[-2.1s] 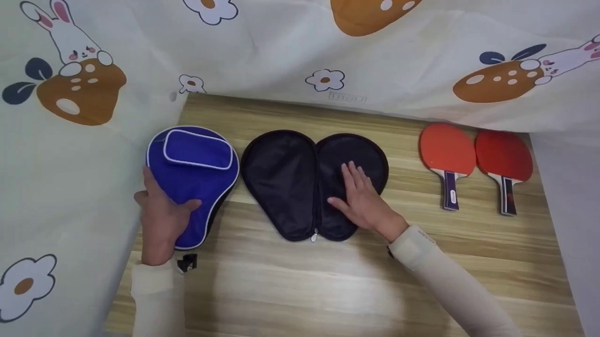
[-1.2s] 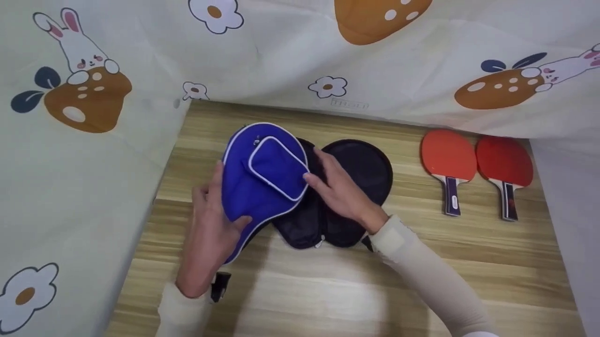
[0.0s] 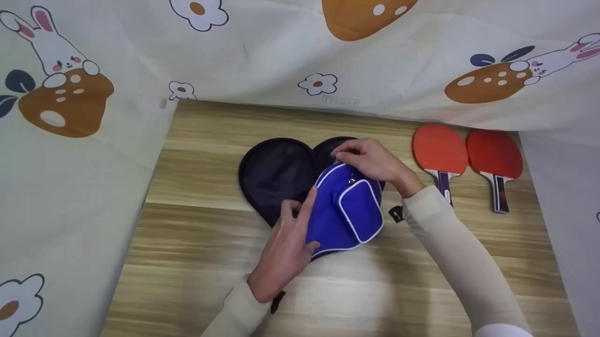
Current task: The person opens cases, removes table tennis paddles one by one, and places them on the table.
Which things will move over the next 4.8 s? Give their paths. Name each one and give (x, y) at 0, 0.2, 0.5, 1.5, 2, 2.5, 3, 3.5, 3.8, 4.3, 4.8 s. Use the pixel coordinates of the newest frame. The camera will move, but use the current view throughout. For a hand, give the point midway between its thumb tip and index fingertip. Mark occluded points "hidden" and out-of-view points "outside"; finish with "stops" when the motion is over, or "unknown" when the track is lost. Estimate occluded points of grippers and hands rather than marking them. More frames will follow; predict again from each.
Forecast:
left hand: (313, 218) (317, 218) (321, 219) (336, 245) (332, 247) (331, 243) stops
right hand: (331, 158) (332, 155) (330, 159) (332, 167) (333, 165) (338, 164) (360, 167) (376, 180) (385, 188) (394, 213) (389, 235)

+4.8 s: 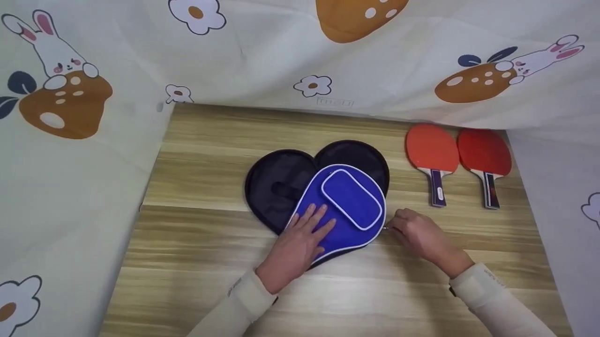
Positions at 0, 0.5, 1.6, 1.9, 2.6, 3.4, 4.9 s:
left hand: (325, 239) (322, 258) (321, 253) (321, 253) (321, 252) (325, 251) (330, 240)
right hand: (385, 232) (391, 214) (366, 251) (356, 259) (321, 292) (314, 295) (374, 224)

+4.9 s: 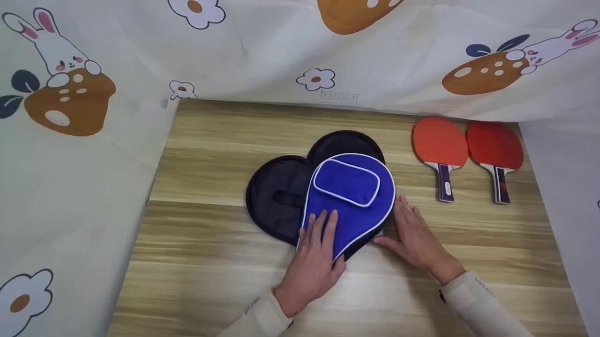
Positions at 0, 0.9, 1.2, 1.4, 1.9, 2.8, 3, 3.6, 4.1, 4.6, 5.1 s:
blue paddle case with white trim: (347, 204) (315, 207) (310, 206) (308, 208) (307, 208) (308, 208) (311, 202) (316, 198) stops
open black paddle case: (296, 183) (296, 183) (296, 183) (296, 183) (296, 183) (296, 183) (343, 138) (342, 132) stops
dark red paddle with dark striped handle: hidden (346, 201) (346, 201) (346, 201) (346, 201) (346, 201) (350, 192) (354, 182) (360, 174) (368, 168) (373, 167)
left hand: (333, 236) (281, 214) (253, 207) (247, 206) (242, 210) (283, 224) (290, 221) (298, 216) stops
right hand: (378, 219) (375, 219) (374, 218) (375, 219) (374, 218) (356, 220) (348, 220) (332, 226) (350, 223) (380, 216) (398, 206)

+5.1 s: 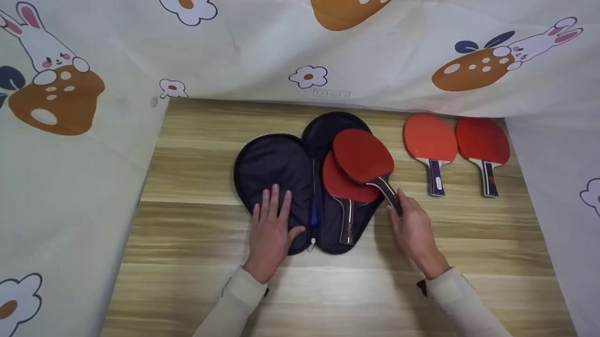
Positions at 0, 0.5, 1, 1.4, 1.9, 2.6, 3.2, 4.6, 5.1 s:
dark red paddle with dark striped handle: (366, 163) (370, 161) (425, 148) (469, 144) (473, 144) stops
red paddle with dark striped handle: (346, 186) (346, 186) (346, 186) (346, 186) (346, 186) (346, 186) (346, 186) (350, 178) (357, 177)
right hand: (391, 201) (397, 198) (448, 186) (487, 179) (495, 179) (493, 179) (413, 175) (344, 227) (363, 224)

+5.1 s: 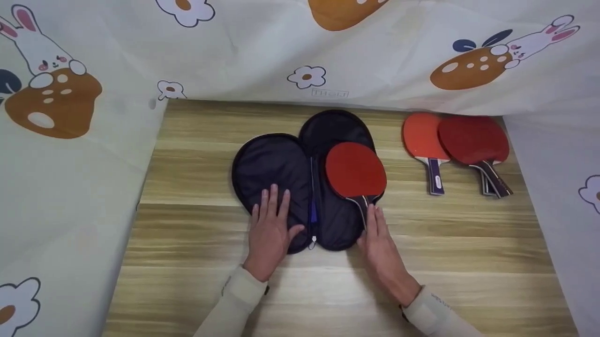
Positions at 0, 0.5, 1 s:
red paddle with dark striped handle: (357, 177) (365, 176) (414, 153)
right hand: (363, 223) (382, 222) (424, 203)

